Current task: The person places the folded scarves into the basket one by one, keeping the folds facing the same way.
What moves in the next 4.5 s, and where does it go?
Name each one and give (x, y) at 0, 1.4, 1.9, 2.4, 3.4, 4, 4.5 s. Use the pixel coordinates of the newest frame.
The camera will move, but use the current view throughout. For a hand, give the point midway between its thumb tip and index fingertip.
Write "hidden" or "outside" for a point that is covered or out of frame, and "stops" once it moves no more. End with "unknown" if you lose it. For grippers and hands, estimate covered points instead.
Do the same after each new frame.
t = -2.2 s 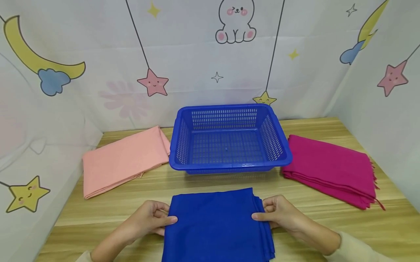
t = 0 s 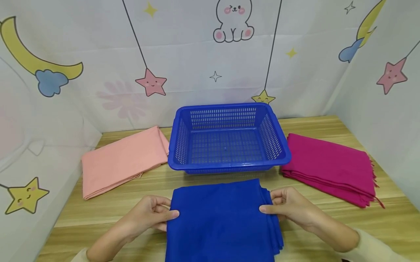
folded royal blue scarf: (221, 221) (225, 214) (226, 212) (226, 207) (228, 198) (228, 192) (229, 186)
left hand: (176, 210) (176, 202) (177, 199) (177, 193) (179, 181) (179, 175) (179, 170)
right hand: (267, 205) (273, 196) (275, 192) (277, 187) (279, 175) (279, 169) (279, 163)

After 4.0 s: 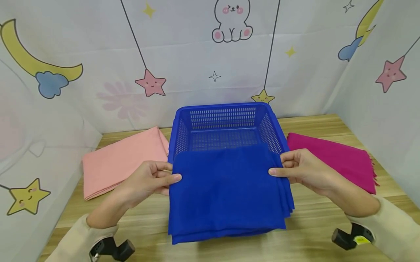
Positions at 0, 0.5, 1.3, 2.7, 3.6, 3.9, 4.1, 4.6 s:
folded royal blue scarf: (228, 191) (229, 186) (228, 172) (228, 154) (227, 144) (227, 140) (226, 137) (225, 135)
left hand: (179, 175) (178, 170) (177, 157) (179, 140) (178, 133) (178, 130) (179, 128) (180, 121)
right hand: (279, 168) (278, 163) (271, 152) (266, 137) (263, 126) (263, 123) (264, 119) (265, 113)

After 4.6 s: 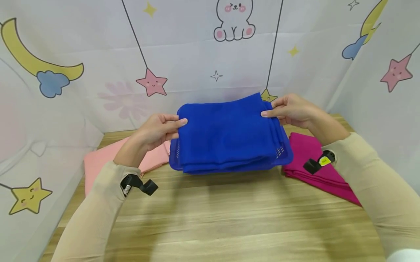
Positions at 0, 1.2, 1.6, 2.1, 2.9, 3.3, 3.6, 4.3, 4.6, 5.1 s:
left hand: (181, 121) (184, 115) (186, 117) (189, 120) (192, 122) (194, 123) (194, 123) (194, 129) (197, 129) (198, 127)
right hand: (268, 113) (260, 109) (259, 111) (257, 116) (255, 119) (254, 120) (254, 120) (250, 123) stops

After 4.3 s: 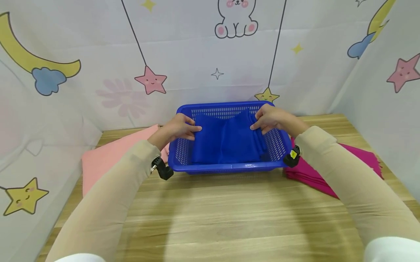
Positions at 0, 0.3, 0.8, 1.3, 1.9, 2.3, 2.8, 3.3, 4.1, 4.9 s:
left hand: (194, 128) (197, 129) (198, 126) (199, 127) (198, 128) (196, 126) (192, 125) (181, 124) (163, 125) (153, 140)
right hand: (252, 123) (252, 124) (253, 125) (252, 127) (246, 132) (247, 131) (252, 125) (259, 122) (266, 121) (277, 119)

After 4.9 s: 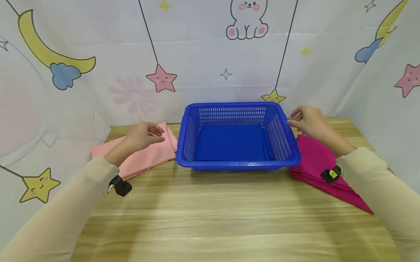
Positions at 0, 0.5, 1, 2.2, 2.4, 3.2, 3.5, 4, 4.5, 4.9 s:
folded light pink scarf: (136, 159) (136, 159) (136, 159) (134, 149) (134, 149) (133, 150) (132, 151) (133, 152) (134, 155) (135, 156)
left hand: (162, 137) (162, 151) (163, 157) (159, 155) (159, 155) (158, 159) (155, 162) (155, 164) (155, 166) (155, 169)

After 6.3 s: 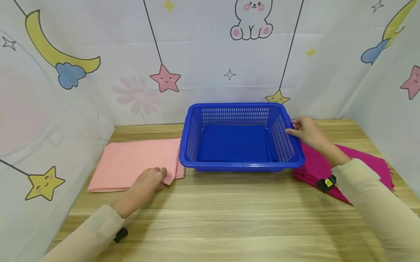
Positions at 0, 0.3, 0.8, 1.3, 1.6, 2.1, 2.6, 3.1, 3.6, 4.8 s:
folded light pink scarf: (137, 164) (138, 166) (139, 168) (139, 172) (139, 174) (139, 177) (139, 180) (139, 184) (140, 188) hidden
left hand: (158, 179) (159, 182) (159, 186) (160, 194) (158, 196) (157, 201) (159, 207) (157, 211) (157, 217) unknown

